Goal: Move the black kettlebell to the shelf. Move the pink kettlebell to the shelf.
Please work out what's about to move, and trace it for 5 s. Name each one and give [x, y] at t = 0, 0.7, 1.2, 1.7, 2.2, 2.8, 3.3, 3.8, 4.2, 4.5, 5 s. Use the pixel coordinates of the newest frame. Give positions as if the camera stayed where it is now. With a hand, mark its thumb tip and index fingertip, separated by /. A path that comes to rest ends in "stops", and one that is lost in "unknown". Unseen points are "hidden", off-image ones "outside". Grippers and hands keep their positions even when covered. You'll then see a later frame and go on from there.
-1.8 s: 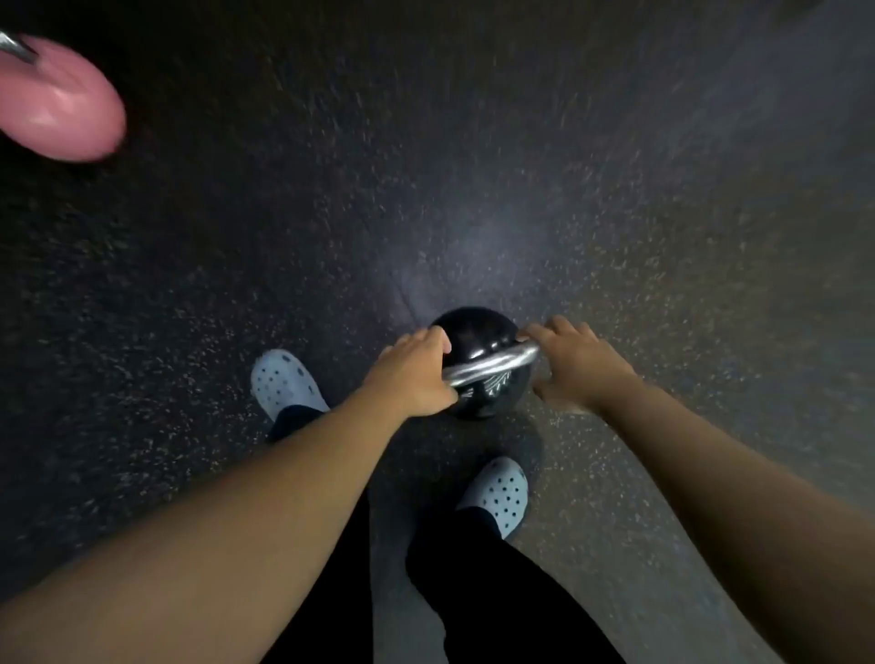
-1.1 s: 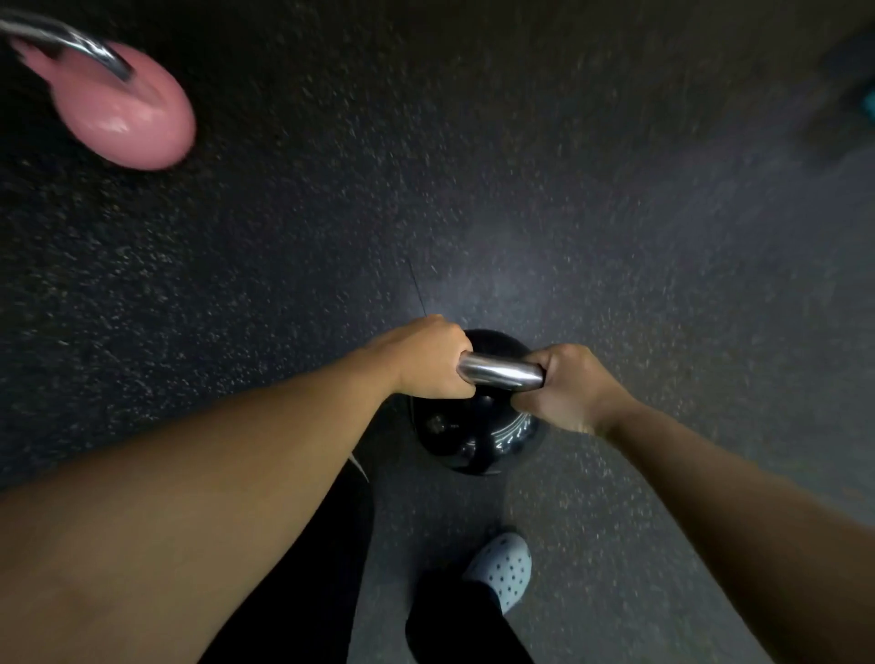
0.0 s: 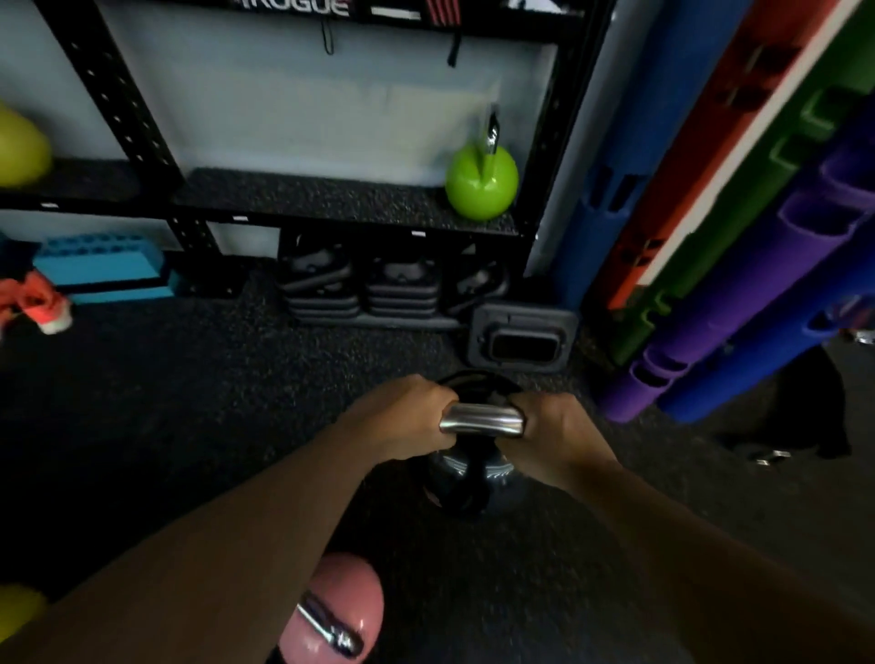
black kettlebell: [476, 446] [396, 231] [391, 183] [400, 184] [394, 173] stops
pink kettlebell: [332, 611] [332, 611] [332, 611] [332, 611] [332, 611] [332, 611] [332, 611] [332, 611] [335, 605] [344, 553] [320, 344]
left hand: [447, 434]/[441, 431] [379, 189]/[376, 183] [370, 146]/[371, 138] [386, 131]/[384, 123] [371, 141]/[369, 101] [305, 205]/[311, 189] [288, 399]/[304, 379] [293, 604]/[314, 592] [304, 605]/[304, 591] [315, 531]/[308, 525] [282, 307]/[266, 302]
right hand: [506, 430]/[504, 429] [411, 181]/[407, 175] [398, 143]/[391, 129] [409, 133]/[412, 130] [399, 119]/[401, 99] [342, 196]/[340, 181] [324, 393]/[323, 378] [325, 625]/[341, 613] [331, 623]/[339, 616] [341, 529]/[351, 525] [313, 306]/[324, 307]

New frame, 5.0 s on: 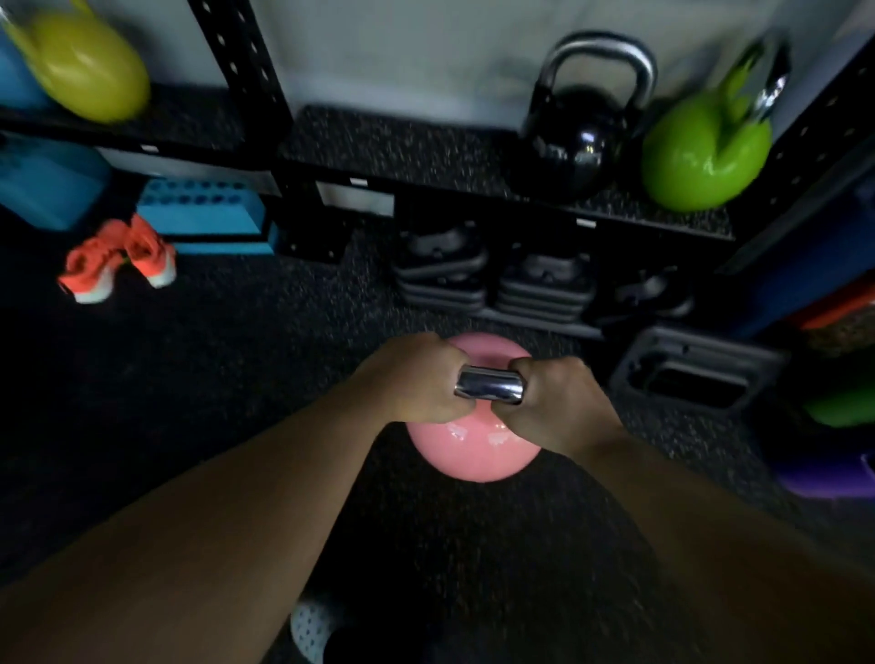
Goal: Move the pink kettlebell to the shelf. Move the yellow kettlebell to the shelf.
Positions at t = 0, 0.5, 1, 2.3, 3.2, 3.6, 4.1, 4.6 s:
pink kettlebell: [477, 409] [374, 181] [350, 98] [374, 95] hidden hidden hidden hidden
yellow kettlebell: [110, 628] [110, 628] [110, 628] [110, 628] [110, 628] [110, 628] [92, 639] [110, 466]
left hand: [464, 405]/[445, 399] [363, 133]/[348, 127] [334, 50]/[322, 27] [353, 38]/outside outside outside outside [32, 474]/[26, 479]
right hand: [503, 400]/[518, 401] [388, 133]/[401, 124] [365, 52]/[369, 32] [377, 40]/[383, 10] outside outside [60, 618]/[45, 612] [58, 437]/[57, 426]

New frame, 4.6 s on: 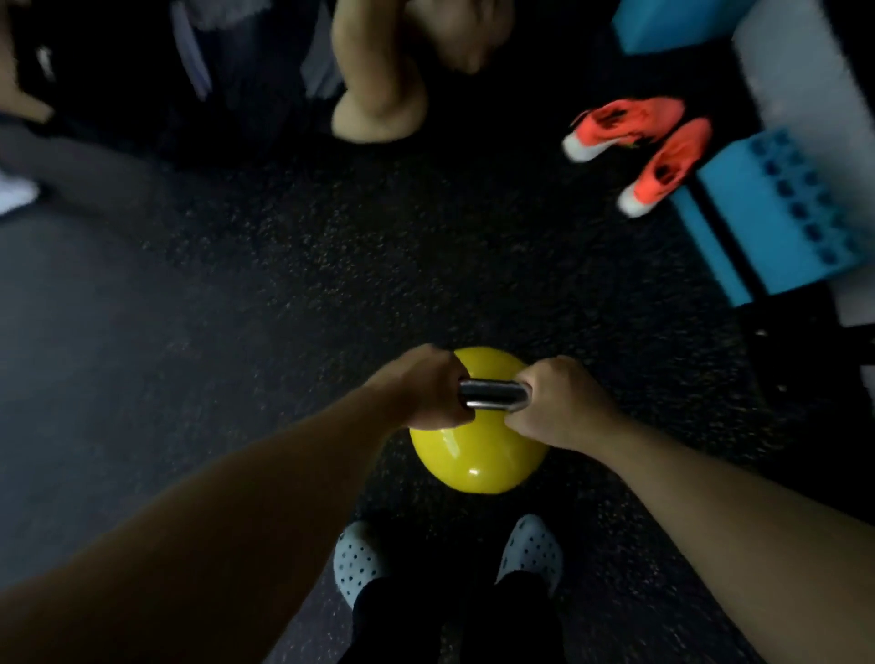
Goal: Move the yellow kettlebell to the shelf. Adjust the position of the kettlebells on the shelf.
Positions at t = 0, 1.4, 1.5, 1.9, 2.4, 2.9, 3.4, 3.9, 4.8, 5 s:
yellow kettlebell: [479, 422] outside outside outside outside outside outside hidden hidden hidden
left hand: [464, 413]/[456, 407] outside outside outside outside outside outside outside unknown
right hand: [516, 417]/[533, 418] outside outside outside outside outside unknown

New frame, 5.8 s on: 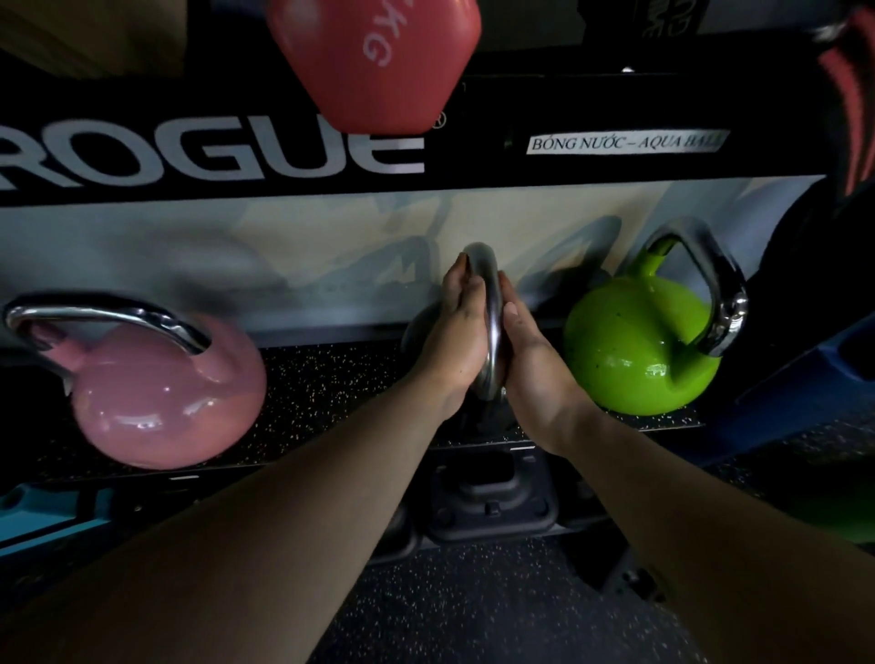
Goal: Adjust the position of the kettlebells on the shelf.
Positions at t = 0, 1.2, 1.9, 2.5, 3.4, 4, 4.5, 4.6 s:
pink kettlebell: [164, 386] [164, 386] [164, 386] [164, 386] [147, 394] [155, 390] stops
left hand: [476, 278]/[472, 253] [470, 242]/[472, 245] [471, 251]/[473, 249] [436, 269]/[416, 227] [27, 270]/[80, 278] [49, 260]/[114, 266] [49, 263]/[94, 254] [47, 264]/[94, 253]
right hand: [506, 303]/[487, 276] [491, 294]/[488, 267] [501, 302]/[493, 273] [486, 302]/[489, 259] [35, 335]/[47, 353] [20, 315]/[50, 283] stops

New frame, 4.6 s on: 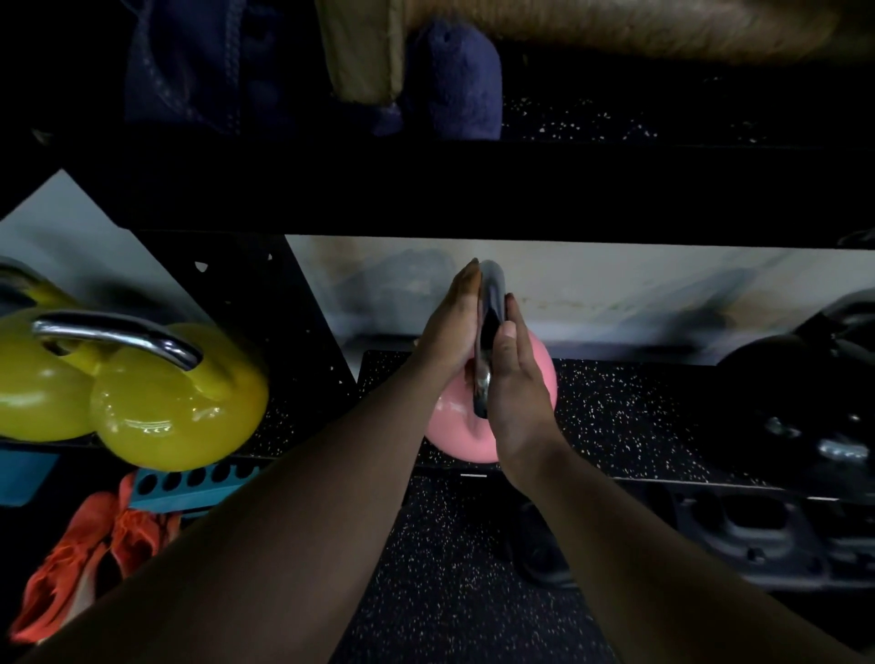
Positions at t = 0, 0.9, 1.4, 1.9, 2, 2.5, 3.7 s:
yellow kettlebell: [176, 393] [176, 393] [176, 393] [167, 395] [167, 393] [166, 382] [176, 371]
left hand: [473, 270]/[481, 261] [385, 400]/[382, 372] [60, 340]/[72, 326] [47, 315]/[47, 326] [49, 305]/[59, 310] [93, 272]/[140, 277] [109, 262]/[157, 270]
right hand: [509, 324]/[508, 294] [478, 487]/[491, 421] [158, 382]/[177, 345] [76, 320]/[134, 328] [75, 321]/[124, 335] [86, 317]/[108, 298] [72, 318]/[112, 289]

